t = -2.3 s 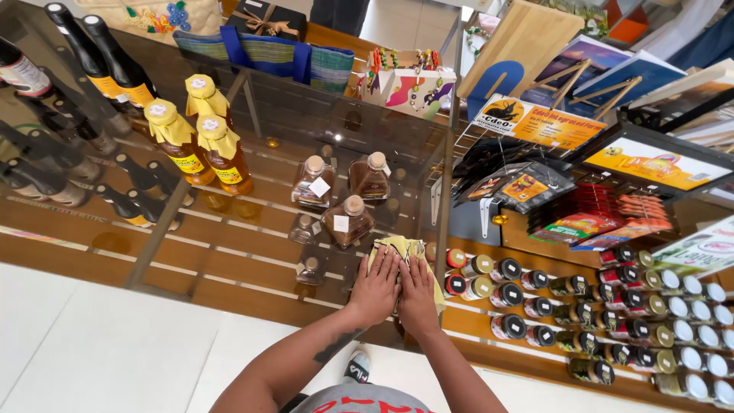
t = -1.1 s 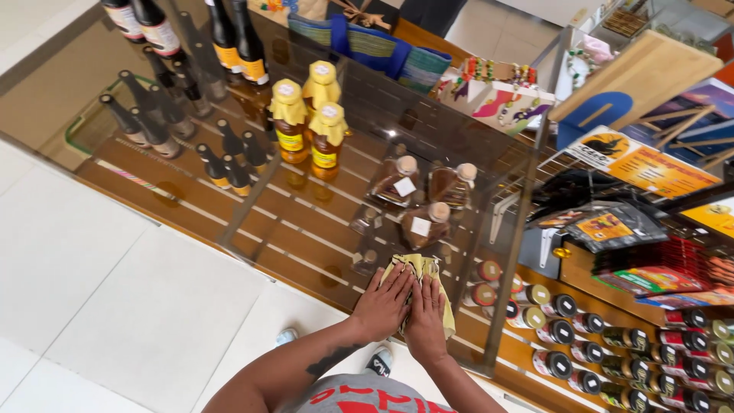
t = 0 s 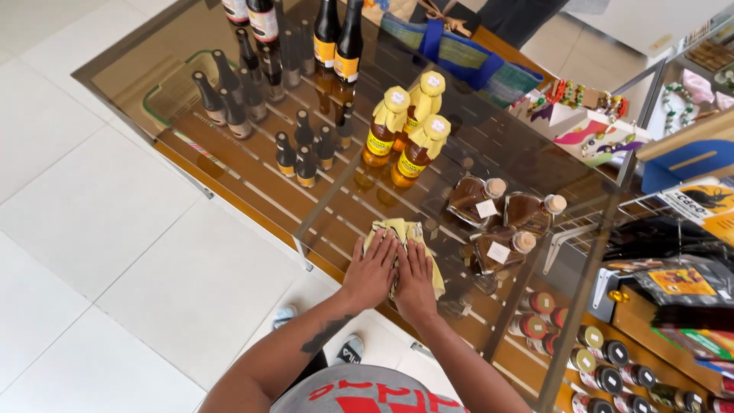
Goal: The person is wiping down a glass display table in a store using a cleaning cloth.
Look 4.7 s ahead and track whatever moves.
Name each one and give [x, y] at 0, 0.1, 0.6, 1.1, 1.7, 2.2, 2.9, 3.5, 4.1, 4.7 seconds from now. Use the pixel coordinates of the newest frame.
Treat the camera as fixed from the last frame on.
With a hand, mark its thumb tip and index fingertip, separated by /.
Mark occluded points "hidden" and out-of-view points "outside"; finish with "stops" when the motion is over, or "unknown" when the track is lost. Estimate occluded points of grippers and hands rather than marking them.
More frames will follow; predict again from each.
yellow patterned cleaning cloth: [400, 252] [400, 256] [352, 220] [311, 196] [308, 196] [306, 155] [265, 145] [289, 157] [249, 159] [283, 133]
left hand: [394, 269]/[394, 240] [393, 272]/[394, 243] [342, 234]/[346, 206] [299, 207]/[306, 182] [296, 210]/[300, 183] [292, 164]/[301, 141] [248, 154]/[260, 130] [270, 163]/[287, 142] [231, 169]/[243, 143] [266, 140]/[279, 119]
right hand: [400, 273]/[401, 245] [397, 275]/[400, 248] [345, 238]/[353, 210] [306, 212]/[314, 188] [305, 218]/[310, 190] [300, 171]/[310, 148] [255, 162]/[267, 139] [281, 174]/[295, 152] [240, 179]/[252, 154] [276, 150]/[288, 127]

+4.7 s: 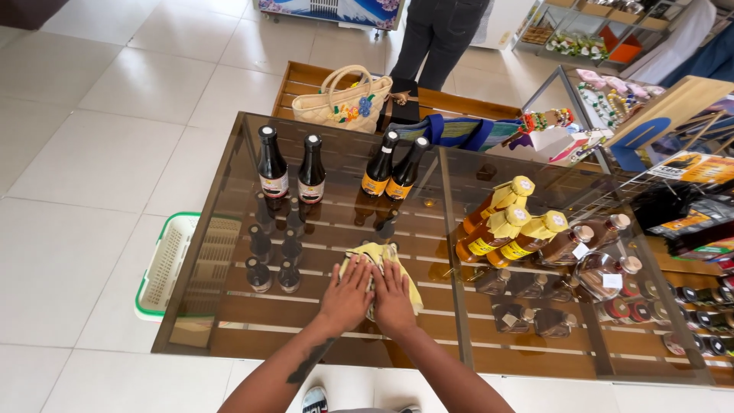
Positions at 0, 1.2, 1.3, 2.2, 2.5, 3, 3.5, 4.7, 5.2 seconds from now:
yellow patterned cleaning cloth: [377, 275] [369, 284] [361, 291] [407, 294] [403, 276] [388, 277] [317, 301] [293, 274] [296, 265]
left hand: [372, 292]/[368, 265] [364, 304]/[358, 275] [357, 312]/[350, 282] [403, 311]/[399, 281] [400, 292]/[394, 265] [383, 291]/[378, 265] [308, 320]/[306, 291] [290, 292]/[282, 265] [291, 279]/[285, 253]
right hand: [377, 293]/[376, 266] [368, 304]/[367, 277] [361, 311]/[360, 284] [406, 312]/[405, 284] [403, 295]/[402, 268] [387, 293]/[386, 267] [314, 319]/[316, 291] [296, 292]/[292, 266] [296, 280]/[294, 255]

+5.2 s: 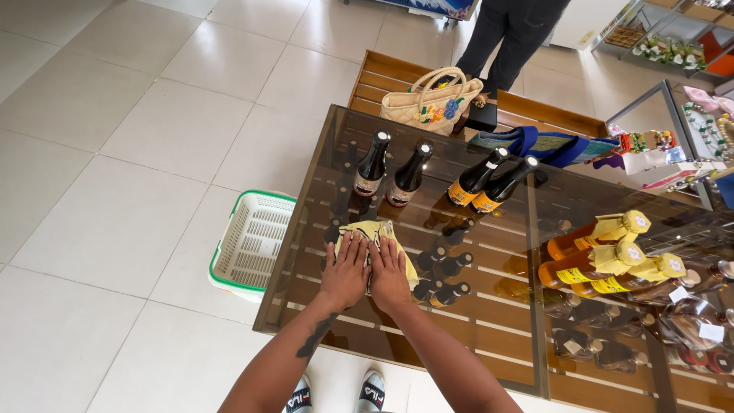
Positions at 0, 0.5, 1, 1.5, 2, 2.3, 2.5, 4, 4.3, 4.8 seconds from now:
yellow patterned cleaning cloth: [373, 252] [363, 269] [356, 277] [358, 289] [364, 301] [360, 301] [356, 295] [348, 242] [347, 240] [339, 247]
left hand: [367, 266]/[363, 239] [355, 284]/[353, 256] [348, 292]/[346, 263] [352, 304]/[346, 274] [359, 317]/[352, 286] [356, 319]/[351, 288] [348, 312]/[348, 282] [341, 259]/[338, 230] [340, 255]/[336, 227] [332, 261]/[331, 232]
right hand: [372, 267]/[372, 242] [359, 284]/[362, 257] [352, 292]/[356, 265] [357, 305]/[357, 278] [362, 317]/[361, 289] [358, 315]/[360, 288] [352, 309]/[357, 281] [346, 258]/[346, 232] [344, 256]/[345, 230] [336, 262]/[341, 237]

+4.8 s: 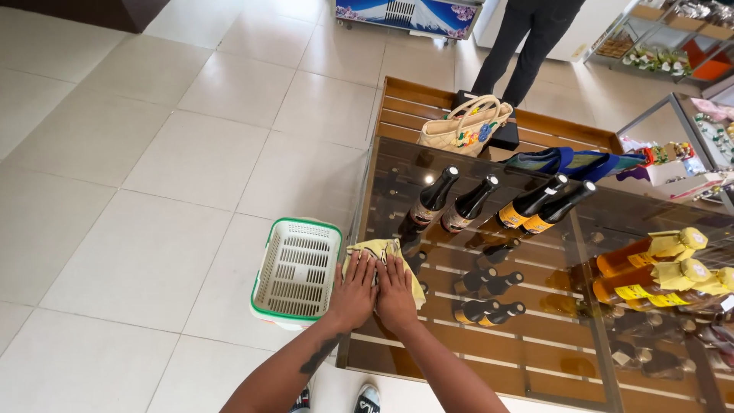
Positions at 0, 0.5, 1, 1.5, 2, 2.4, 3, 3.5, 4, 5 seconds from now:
yellow patterned cleaning cloth: [380, 272] [377, 316] [382, 273] [378, 277] [364, 324] [368, 318] [372, 268] [368, 278] [384, 334] [469, 313]
left hand: [376, 286]/[371, 258] [373, 341]/[367, 307] [375, 290]/[371, 261] [371, 293]/[368, 264] [358, 354]/[352, 317] [364, 345]/[357, 309] [368, 286]/[363, 256] [363, 294]/[359, 264] [375, 364]/[375, 324] [461, 326]/[465, 297]
right hand: [378, 287]/[380, 262] [378, 342]/[376, 310] [379, 292]/[381, 264] [376, 296]/[377, 268] [365, 354]/[362, 320] [368, 345]/[366, 312] [375, 288]/[371, 260] [369, 296]/[368, 269] [378, 360]/[381, 328] [464, 324]/[473, 302]

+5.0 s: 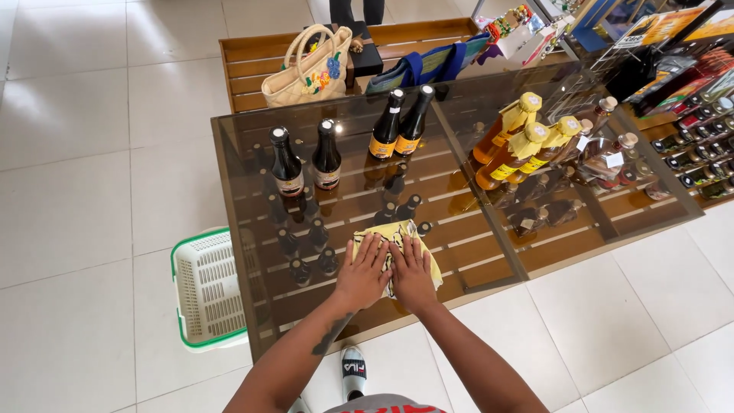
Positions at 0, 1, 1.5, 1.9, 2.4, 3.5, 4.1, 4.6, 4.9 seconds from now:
yellow patterned cleaning cloth: [392, 256] [315, 299] [300, 314] [328, 299] [357, 252] [305, 308] [324, 323] [351, 278] [348, 280]
left hand: [389, 272]/[384, 243] [310, 326]/[300, 293] [297, 346]/[283, 313] [327, 327]/[313, 295] [353, 271]/[346, 243] [303, 339]/[289, 307] [326, 355]/[311, 322] [346, 299]/[337, 269] [344, 300]/[335, 270]
right hand: [393, 267]/[393, 244] [316, 317]/[315, 289] [304, 336]/[298, 307] [332, 319]/[325, 291] [358, 263]/[357, 240] [308, 327]/[303, 298] [331, 345]/[321, 316] [351, 291]/[349, 264] [349, 291]/[347, 266]

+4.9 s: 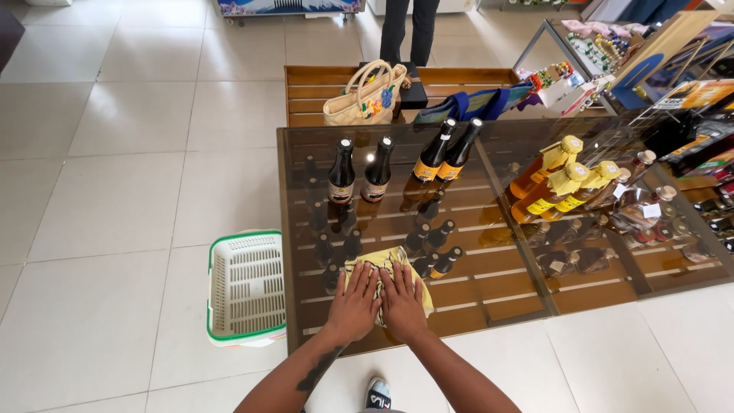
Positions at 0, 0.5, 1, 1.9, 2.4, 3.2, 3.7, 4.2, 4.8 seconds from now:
yellow patterned cleaning cloth: [384, 282] [355, 307] [351, 274] [350, 296] [354, 296] [409, 311] [369, 313] [350, 321] [343, 327]
left hand: [378, 299]/[373, 271] [351, 335]/[343, 304] [345, 294]/[339, 266] [346, 318]/[337, 289] [350, 319]/[343, 289] [404, 336]/[398, 304] [363, 353]/[357, 316] [339, 349]/[338, 321] [345, 360]/[333, 325]
right hand: [383, 293]/[384, 270] [355, 328]/[354, 300] [350, 287]/[348, 263] [351, 312]/[349, 285] [355, 313]/[352, 287] [406, 330]/[407, 303] [365, 344]/[363, 312] [355, 349]/[347, 320] [348, 359]/[343, 326]

